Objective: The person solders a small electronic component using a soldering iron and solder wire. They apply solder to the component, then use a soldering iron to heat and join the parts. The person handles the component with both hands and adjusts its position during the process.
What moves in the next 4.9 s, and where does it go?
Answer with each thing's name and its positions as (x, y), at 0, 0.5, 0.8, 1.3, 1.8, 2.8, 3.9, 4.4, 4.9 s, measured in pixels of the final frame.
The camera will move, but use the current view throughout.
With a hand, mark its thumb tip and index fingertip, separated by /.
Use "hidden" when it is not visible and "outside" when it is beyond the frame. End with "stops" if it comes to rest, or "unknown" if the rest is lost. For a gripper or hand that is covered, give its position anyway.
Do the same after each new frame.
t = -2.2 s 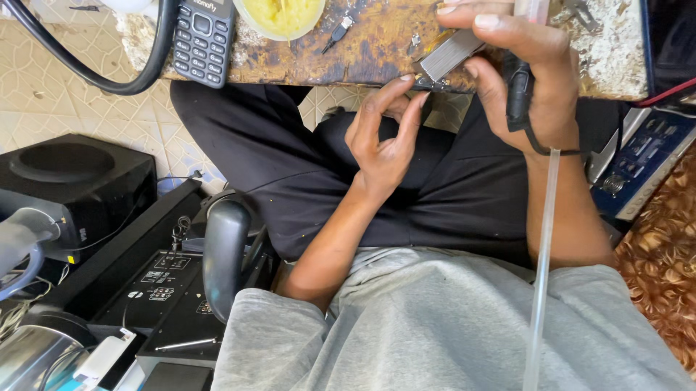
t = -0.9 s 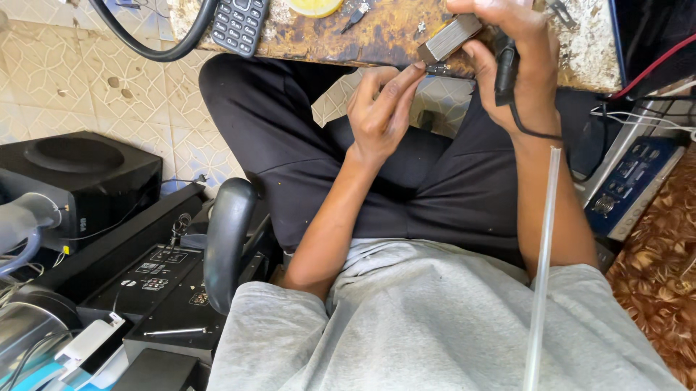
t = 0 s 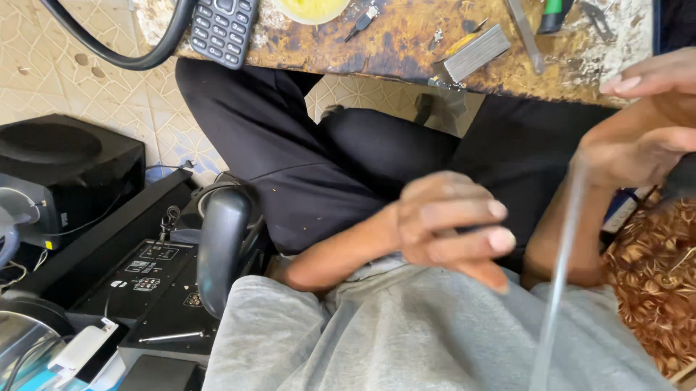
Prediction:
soldering iron: (631, 120) (668, 139) (664, 123) (613, 119) (585, 108) (589, 105) (582, 105) stops
long translucent glue stick: (560, 272) (488, 271) (336, 153) (365, 208) (471, 255) (471, 246) (467, 241) stops
left hand: (502, 291)/(500, 236) (502, 282)/(502, 279) (338, 172)/(340, 139) (414, 173)/(423, 152) (511, 222)/(514, 211) (508, 208)/(505, 199) (509, 190)/(506, 185) (511, 190)/(508, 183) (507, 195)/(506, 183)
right hand: (677, 147)/(618, 90) (650, 125)/(626, 160) (685, 174)/(624, 160) (680, 134)/(648, 113) (644, 111)/(627, 96) (654, 111)/(628, 87) (645, 118)/(623, 91) (646, 125)/(618, 92) (643, 125)/(620, 93)

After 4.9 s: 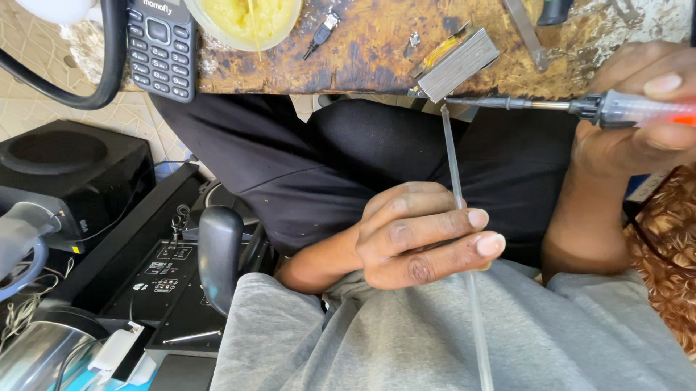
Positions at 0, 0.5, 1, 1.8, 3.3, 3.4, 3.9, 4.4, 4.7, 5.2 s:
soldering iron: (593, 109) (594, 112) (596, 113) (612, 118) (596, 103) (593, 104) (591, 108) (588, 110) stops
left hand: (490, 244)/(486, 238) (488, 232)/(486, 230) (485, 227)/(483, 230) (483, 228)/(483, 228) (453, 198)/(443, 189) (452, 197)/(444, 188) stops
right hand: (668, 134)/(643, 86) (674, 139)/(650, 99) (659, 142)/(636, 101) (669, 134)/(632, 120) (670, 123)/(630, 95) (662, 119)/(617, 99) (667, 126)/(615, 102) (665, 132)/(611, 106) (667, 132)/(630, 100) (667, 131)/(628, 105)

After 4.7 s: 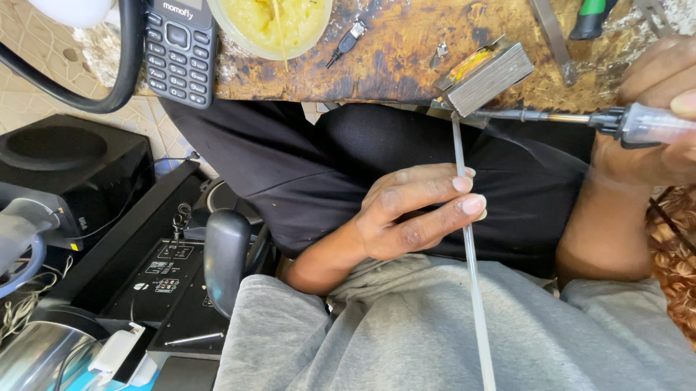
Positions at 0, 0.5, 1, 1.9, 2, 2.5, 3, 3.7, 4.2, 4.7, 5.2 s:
soldering iron: (609, 122) (607, 124) (608, 124) (647, 126) (633, 127) (624, 126) (621, 127) (647, 93) (648, 90) (643, 101) (664, 108)
long translucent glue stick: (471, 252) (469, 251) (471, 251) (465, 252) (463, 253) (471, 255) (471, 255) (476, 290) stops
white solder wire spool: (72, 10) (72, 10) (72, 10) (72, 10) (72, 10) (72, 10) (72, 10) hidden hidden (17, 112) (286, 210)
left hand: (475, 207)/(469, 200) (476, 207)/(471, 201) (475, 204)/(474, 197) (473, 212)/(469, 206) (473, 212)/(469, 207) (480, 211)/(476, 203) (480, 213)/(476, 203) (367, 278)/(373, 214) (118, 20)/outside outside (208, 172)/(270, 165)
right hand: (695, 150)/(653, 115) (695, 150)/(651, 120) outside/(653, 118) outside/(650, 127) outside/(642, 126) outside/(639, 124) outside/(639, 125) outside/(664, 95) outside outside outside

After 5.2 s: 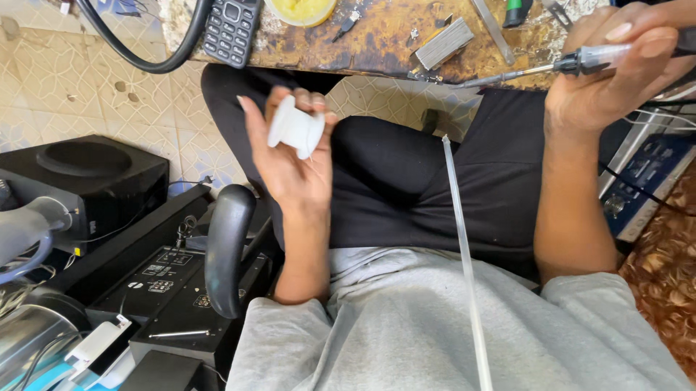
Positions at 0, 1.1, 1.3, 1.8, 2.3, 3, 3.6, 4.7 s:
soldering iron: (571, 63) (566, 74) (566, 74) (560, 76) (553, 71) (544, 73) (542, 78) (540, 83)
white solder wire spool: (296, 127) (375, 116) (380, 112) (364, 114) (381, 116) stops
left hand: (240, 102)/(288, 98) (407, 118)/(378, 83) (398, 123)/(385, 82) (399, 103)/(368, 87) (416, 103)/(377, 89) (420, 106)/(380, 92) stops
right hand: (646, 49)/(612, 49) (643, 70)/(618, 61) (640, 66)/(620, 68) (626, 72)/(607, 65) (618, 63)/(595, 60) (595, 59)/(589, 69) (595, 85)/(582, 63) (594, 94)/(580, 68)

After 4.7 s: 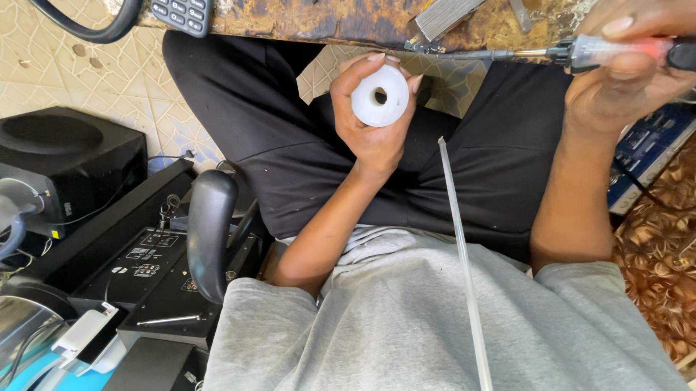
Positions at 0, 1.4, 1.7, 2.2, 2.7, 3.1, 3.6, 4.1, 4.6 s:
soldering iron: (564, 53) (567, 53) (563, 52) (560, 55) (566, 57) (583, 62) (583, 67) (580, 67) (576, 65)
right hand: (631, 69)/(615, 34) (634, 73)/(610, 34) (624, 74)/(608, 34) (620, 78)/(606, 35) (628, 75)/(611, 36) (657, 79)/(634, 52) (642, 89)/(641, 53) (651, 88)/(628, 58) (648, 83)/(621, 51)

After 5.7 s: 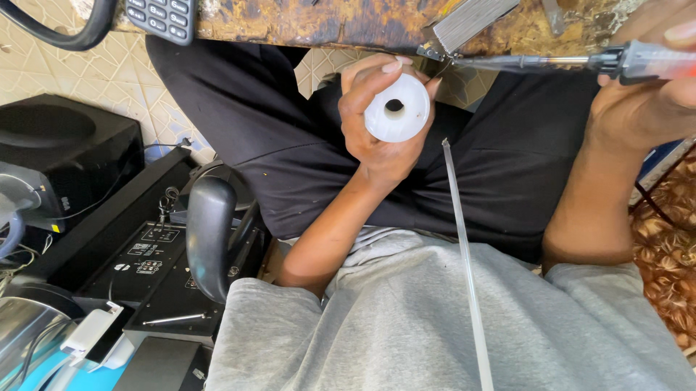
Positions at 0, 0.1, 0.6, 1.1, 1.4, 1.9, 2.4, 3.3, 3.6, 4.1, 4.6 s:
soldering iron: (610, 62) (612, 61) (598, 58) (599, 58) (602, 59) (592, 61) (592, 60) (600, 62) (614, 53) (620, 55) (625, 58)
white solder wire spool: (397, 108) (391, 107) (393, 106) (393, 106) (393, 105) (391, 106) (391, 105) (387, 108) (355, 120) (73, 32) hidden
left hand: (438, 84)/(392, 73) (429, 82)/(384, 71) (431, 80)/(388, 69) (431, 80)/(388, 69) (432, 82)/(388, 70) (428, 81)/(385, 71) (430, 80)/(386, 71) (426, 81)/(381, 72) (395, 95)/(340, 89) outside outside
right hand: (683, 107)/(667, 51) (680, 107)/(666, 48) (670, 90)/(648, 34) (665, 91)/(649, 46) (669, 97)/(647, 38) (664, 92)/(644, 41) (666, 94)/(643, 39) (680, 94)/(653, 39) (687, 84)/(655, 36) outside/(678, 36) outside/(694, 32)

